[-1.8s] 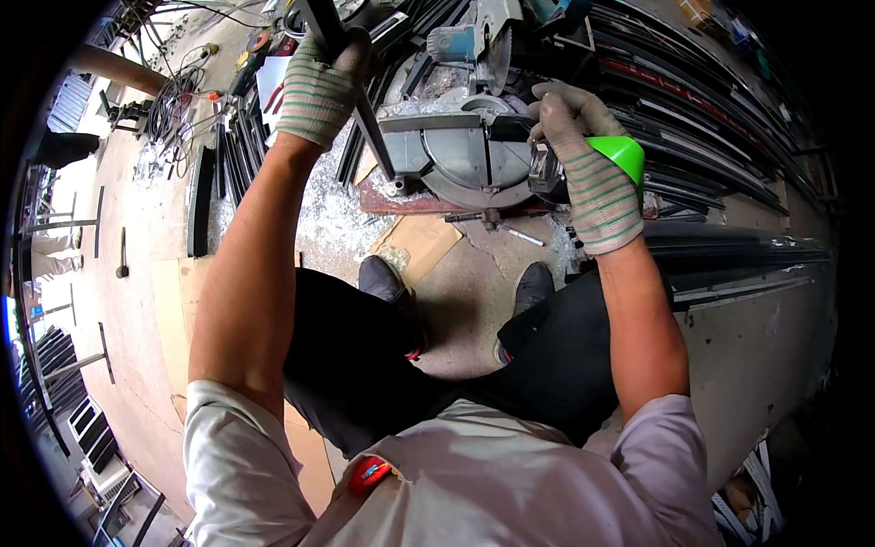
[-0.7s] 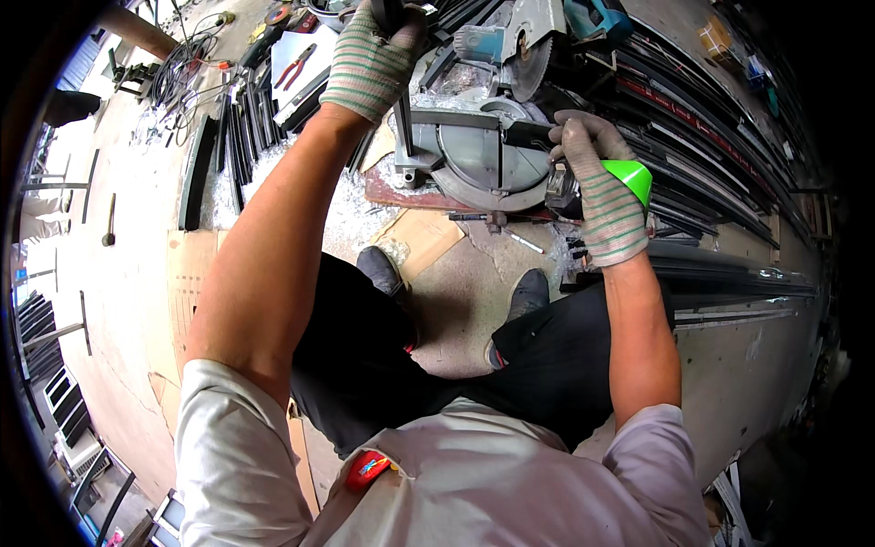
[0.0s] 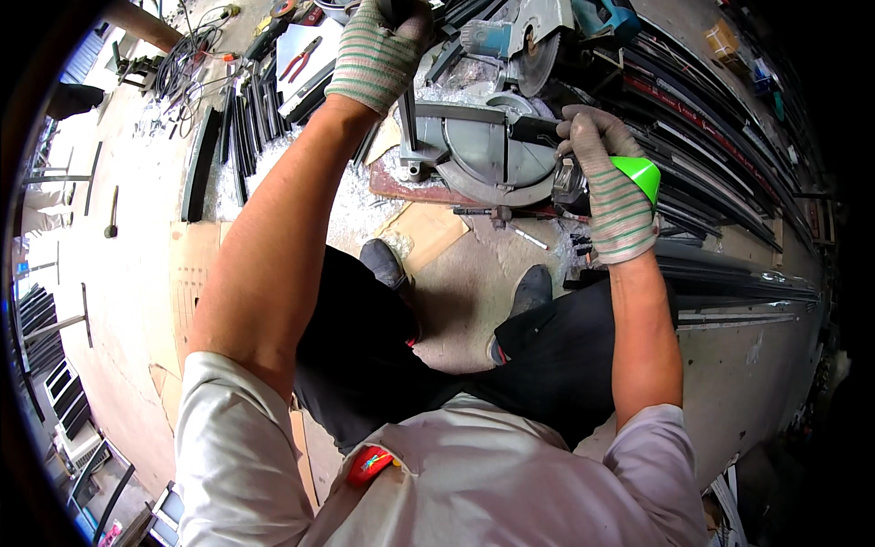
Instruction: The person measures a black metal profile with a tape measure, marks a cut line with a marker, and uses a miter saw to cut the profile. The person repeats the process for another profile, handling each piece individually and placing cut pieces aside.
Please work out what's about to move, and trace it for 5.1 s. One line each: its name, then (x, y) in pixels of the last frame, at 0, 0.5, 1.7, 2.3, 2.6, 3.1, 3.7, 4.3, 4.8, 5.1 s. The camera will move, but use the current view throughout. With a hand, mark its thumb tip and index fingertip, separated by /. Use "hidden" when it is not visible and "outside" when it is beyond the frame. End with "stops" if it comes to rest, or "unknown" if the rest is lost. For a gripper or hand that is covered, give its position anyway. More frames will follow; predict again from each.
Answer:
long black metal profile: (407, 107) (409, 107) (353, 14) (314, 25) (313, 28) (335, 16) (347, 17) (417, 67) (447, 135) (420, 148)
black tape measure with green blade: (573, 185) (575, 187) (611, 228) (588, 422) (680, 473) hidden (821, 338) (684, 285) (592, 271) (590, 267)
left hand: (428, 10)/outside (427, 10)/outside (382, 44)/outside (333, 53)/(353, 2) (329, 58)/(349, 6) (350, 45)/(337, 23) (353, 56)/(335, 40) (367, 115)/(359, 94) (360, 146)/(351, 136) (335, 144)/(332, 132)
right hand: (574, 125)/(567, 117) (576, 125)/(568, 118) (593, 47)/(535, 49) (493, 446)/(519, 432) (619, 515)/(642, 487) unknown

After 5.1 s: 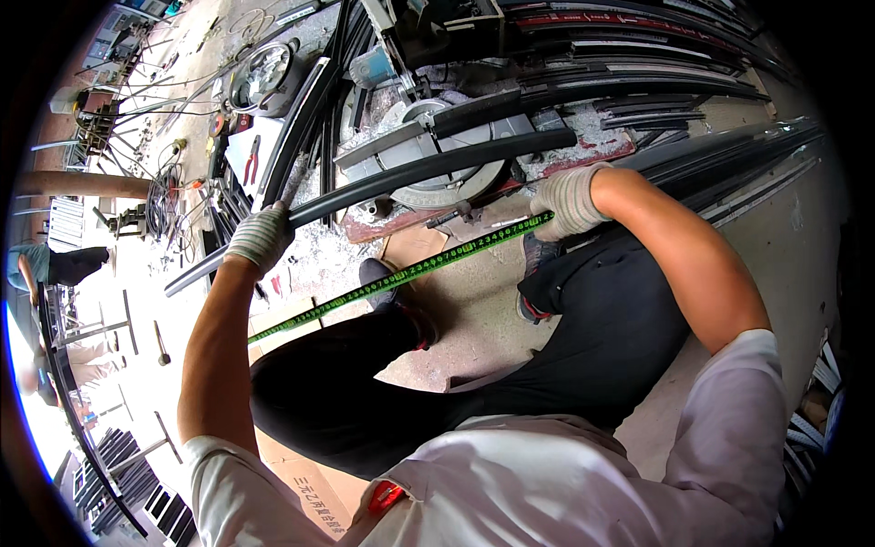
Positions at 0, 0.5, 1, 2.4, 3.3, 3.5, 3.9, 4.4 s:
long black metal profile: (355, 193) (375, 198) (377, 200) (375, 196) (378, 194) (377, 194) (375, 196) (369, 196)
black tape measure with green blade: (545, 217) (570, 235) (574, 243) (530, 234) (513, 210) (500, 191) (493, 185) (493, 185)
left hand: (287, 224)/(282, 216) (323, 222)/(318, 216) (342, 214)/(337, 209) (346, 205)/(343, 203) stops
right hand: (545, 239)/(548, 222) (560, 252)/(569, 243) (561, 257)/(575, 245) (532, 235)/(545, 230) (518, 205)/(528, 203) (503, 189)/(515, 187) (496, 185)/(506, 181) (496, 183)/(508, 181)

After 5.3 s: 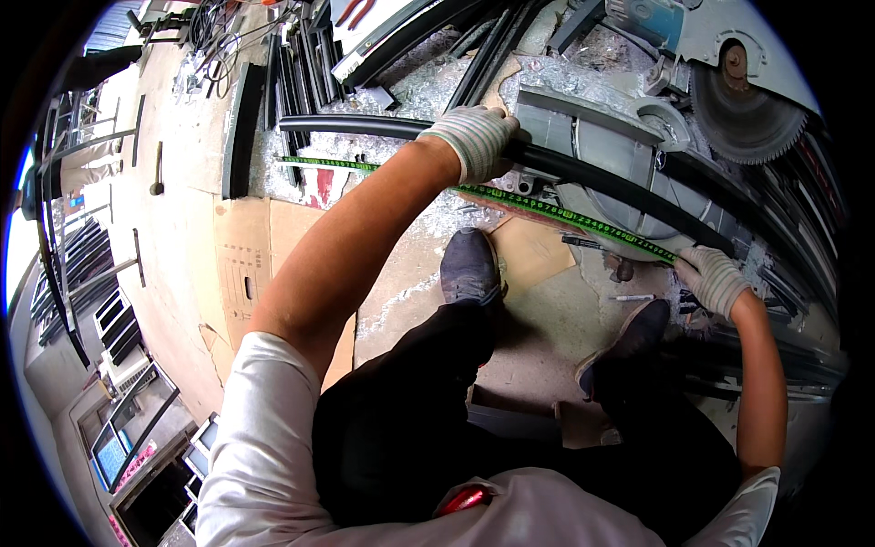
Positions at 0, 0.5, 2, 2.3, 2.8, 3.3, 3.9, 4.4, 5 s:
long black metal profile: (525, 152) (548, 165) (529, 157) (534, 155) stops
black tape measure with green blade: (673, 258) (673, 248) (659, 227) (663, 229) (655, 224) (653, 214) (649, 214) stops
left hand: (507, 160)/(513, 134) (541, 166)/(529, 138) (501, 157)/(512, 143) (504, 150)/(517, 141) (503, 154)/(513, 142) stops
right hand: (680, 265)/(682, 261) (679, 252)/(683, 252) (664, 231)/(672, 234) (665, 231)/(674, 236) (659, 229)/(667, 230) (658, 218)/(674, 213) (655, 216)/(670, 211) (654, 217)/(666, 206) (652, 216)/(665, 204)

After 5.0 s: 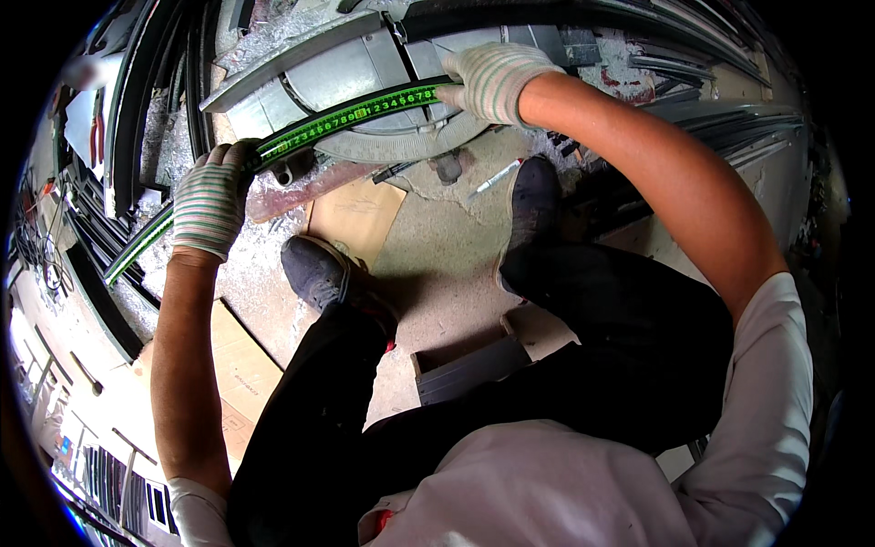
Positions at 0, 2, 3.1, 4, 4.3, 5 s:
long black metal profile: (280, 134) (281, 136) (357, 104) (330, 117) (310, 120) (313, 119)
left hand: (246, 169)/(253, 142) (248, 170)/(251, 141) (365, 166)/(363, 101) (412, 161)/(403, 93) (420, 163)/(409, 94) (423, 156)/(412, 90)
right hand: (441, 92)/(455, 67) (440, 92)/(454, 64) (431, 93)/(448, 81) (429, 96)/(448, 83) (443, 91)/(455, 86) (435, 93)/(455, 80)

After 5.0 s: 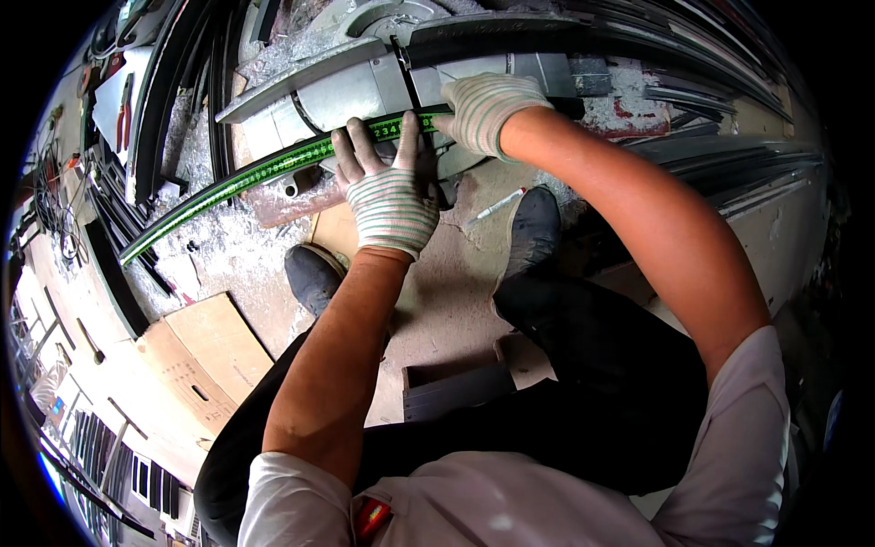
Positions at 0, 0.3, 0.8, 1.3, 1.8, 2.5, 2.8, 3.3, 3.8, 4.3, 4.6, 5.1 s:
black tape measure with green blade: (435, 123) (434, 123) (452, 120) (457, 133) (455, 167) stops
white marker with red end: (499, 205) (499, 205) (499, 205) (499, 205) (499, 205) (489, 207) (500, 201) (566, 159) (471, 150) (481, 121) (455, 83) (447, 74)
right hand: (437, 119)/(459, 106) (438, 119)/(460, 105) (451, 125)/(465, 105) (465, 137)/(469, 104) (529, 98)/(546, 83) (492, 199)/(509, 205) (490, 195)/(496, 208) (568, 148)/(566, 162) (456, 153)/(459, 150) (463, 120)/(462, 118) (425, 92)/(429, 82) (419, 86)/(419, 84)

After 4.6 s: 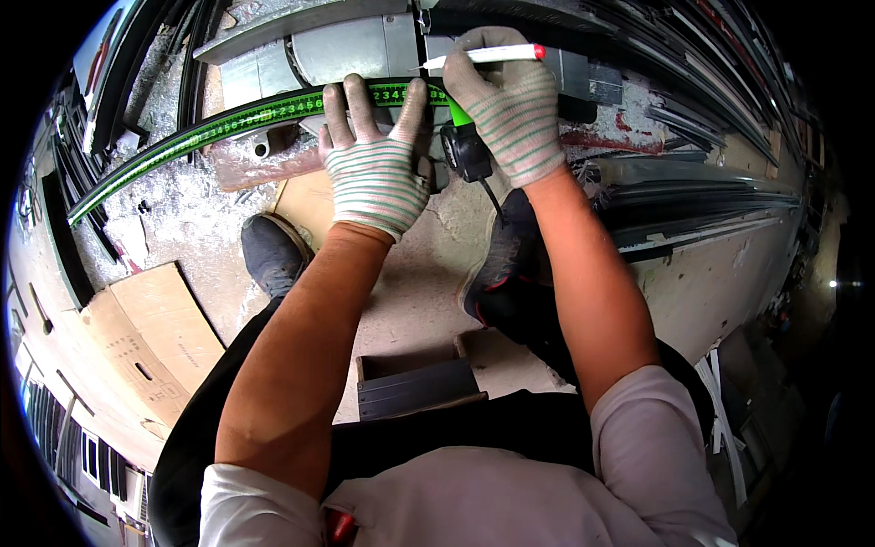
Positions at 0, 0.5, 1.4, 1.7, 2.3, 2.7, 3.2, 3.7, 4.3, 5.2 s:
white marker with red end: (485, 56) (474, 45) (467, 48) stops
right hand: (448, 58)/(453, 50) (439, 52)/(440, 50) (434, 57)/(436, 55) stops

